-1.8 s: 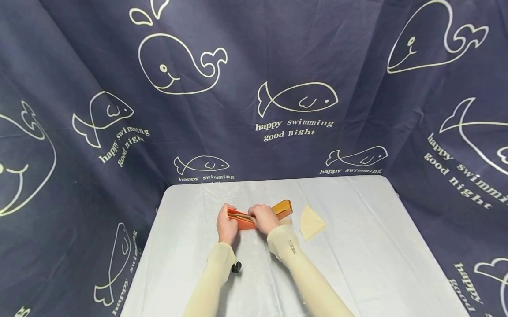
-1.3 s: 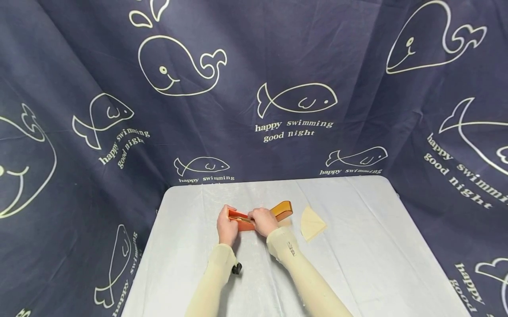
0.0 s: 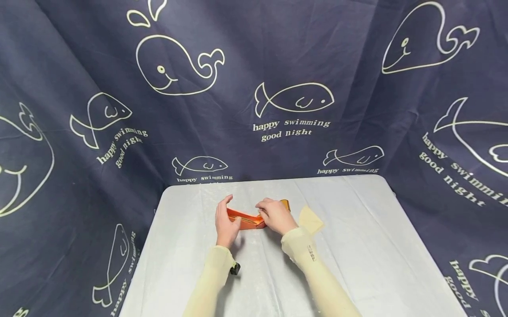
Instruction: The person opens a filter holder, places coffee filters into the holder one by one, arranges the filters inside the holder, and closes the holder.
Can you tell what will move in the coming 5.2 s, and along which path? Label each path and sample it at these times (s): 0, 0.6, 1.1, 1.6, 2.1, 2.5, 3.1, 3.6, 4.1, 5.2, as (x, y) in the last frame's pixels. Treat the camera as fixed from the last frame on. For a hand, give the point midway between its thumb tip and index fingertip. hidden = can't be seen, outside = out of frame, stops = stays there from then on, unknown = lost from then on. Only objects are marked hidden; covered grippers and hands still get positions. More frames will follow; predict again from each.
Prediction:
beige paper coffee filter: (310, 221) (310, 221) (310, 221) (309, 222) (308, 221) (311, 213) (301, 203) (287, 203) (284, 205) (282, 209)
left hand: (239, 207) (275, 212) (298, 232) (299, 239) (298, 237) (297, 228) (286, 204) (285, 204) (280, 200) (275, 198)
right hand: (262, 211) (305, 197) (326, 211) (322, 220) (321, 220) (323, 209) (314, 199) (301, 200) (297, 209) (295, 211)

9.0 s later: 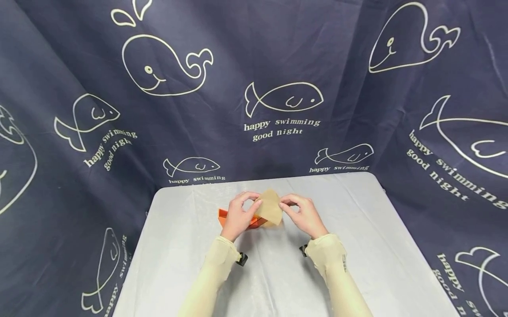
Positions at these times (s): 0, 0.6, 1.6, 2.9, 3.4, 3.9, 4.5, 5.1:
orange translucent filter holder with hinged lid: (253, 223) (253, 223) (253, 223) (237, 220) stops
beige paper coffee filter: (269, 207) (269, 206) (268, 205) (237, 204) (234, 208) (233, 212) (234, 216) (232, 217)
left hand: (268, 200) (265, 199) (257, 200) (227, 216) stops
right hand: (284, 205) (284, 206) (283, 203) (251, 203) (247, 207) (246, 211) (246, 217) (245, 220)

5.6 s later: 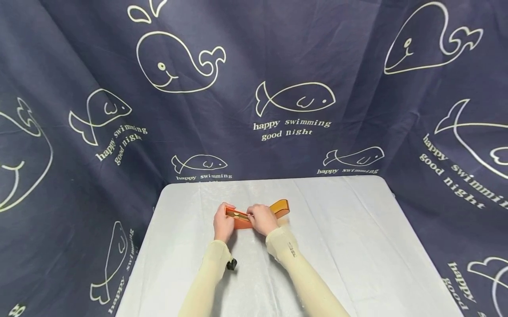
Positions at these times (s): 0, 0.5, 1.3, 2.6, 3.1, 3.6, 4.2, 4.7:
orange translucent filter holder with hinged lid: (243, 222) (244, 220) (245, 221) (240, 221) (236, 217) (232, 215) (244, 219) (246, 218)
right hand: (252, 217) (291, 191) (289, 204) (243, 206) (236, 209) (233, 211) (258, 220) (260, 219)

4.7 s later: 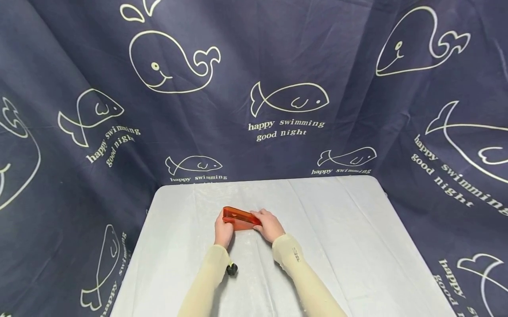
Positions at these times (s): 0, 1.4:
orange translucent filter holder with hinged lid: (241, 219) (257, 220)
left hand: (235, 218) (250, 221)
right hand: (256, 220) (271, 222)

